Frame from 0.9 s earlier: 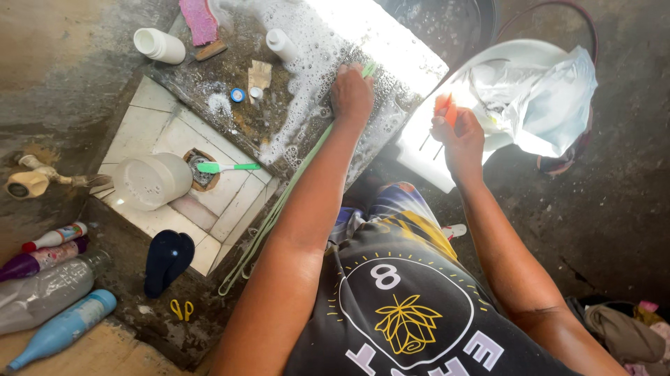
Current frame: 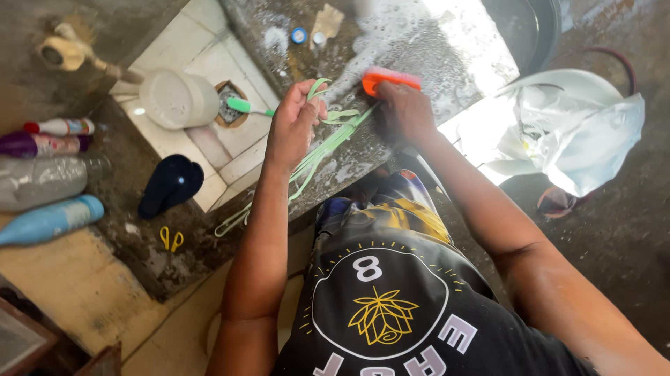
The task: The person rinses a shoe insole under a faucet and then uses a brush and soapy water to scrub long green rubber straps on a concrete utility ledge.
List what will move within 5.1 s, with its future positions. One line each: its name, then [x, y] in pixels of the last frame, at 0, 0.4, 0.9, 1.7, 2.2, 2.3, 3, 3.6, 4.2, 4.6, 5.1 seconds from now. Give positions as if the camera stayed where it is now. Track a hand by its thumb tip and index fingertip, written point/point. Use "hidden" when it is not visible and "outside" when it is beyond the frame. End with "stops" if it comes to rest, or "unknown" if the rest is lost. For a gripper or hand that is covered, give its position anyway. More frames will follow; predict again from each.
bunch of long green straps: [319, 155] [286, 170] [309, 159] [334, 109] [358, 135] [391, 115] [375, 130] [349, 157] [354, 151] [346, 156] [326, 165]
orange scrub brush: [390, 80] [381, 86] [311, 73] [429, 45] [352, 110] [320, 158] [393, 109] [437, 79] [454, 55] [431, 76] [431, 79]
left hand: [319, 99]/[326, 86] [245, 124]/[248, 102] [297, 112]/[305, 92] [259, 134]/[255, 107] [315, 168]/[312, 165] [316, 168]/[312, 166] [316, 174]/[310, 175] [259, 219]/[256, 224] [256, 222]/[253, 225] [246, 227]/[243, 230] [253, 234]/[239, 230]
right hand: [387, 103]/[387, 93] [373, 104]/[368, 97] [312, 109]/[322, 87] [428, 78]/[434, 59] [351, 124]/[356, 112] [330, 162]/[335, 149] [376, 139]/[375, 128] [429, 102]/[421, 98] [432, 82]/[437, 74] [423, 94]/[418, 87] [425, 108]/[419, 92]

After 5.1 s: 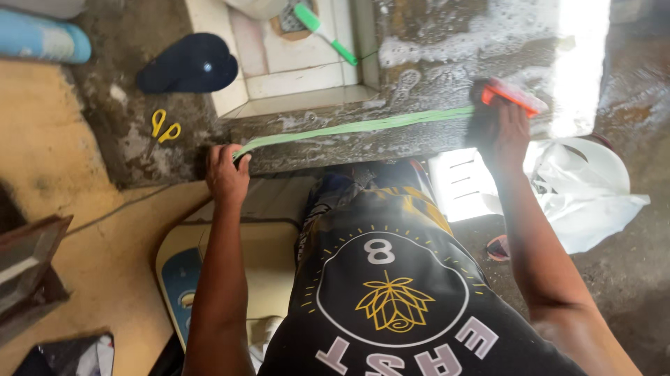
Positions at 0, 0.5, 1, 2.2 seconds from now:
bunch of long green straps: [358, 126] [362, 131] [450, 108] [450, 84]
orange scrub brush: [512, 98] [513, 101] [635, 41] [353, 126]
left hand: [249, 159]/[237, 148] [247, 157]/[240, 152] [308, 142]/[315, 145] [322, 138]/[315, 137]
right hand: [487, 122]/[492, 104] [498, 123]/[501, 111] [632, 64]/[644, 48] [370, 117]/[370, 106]

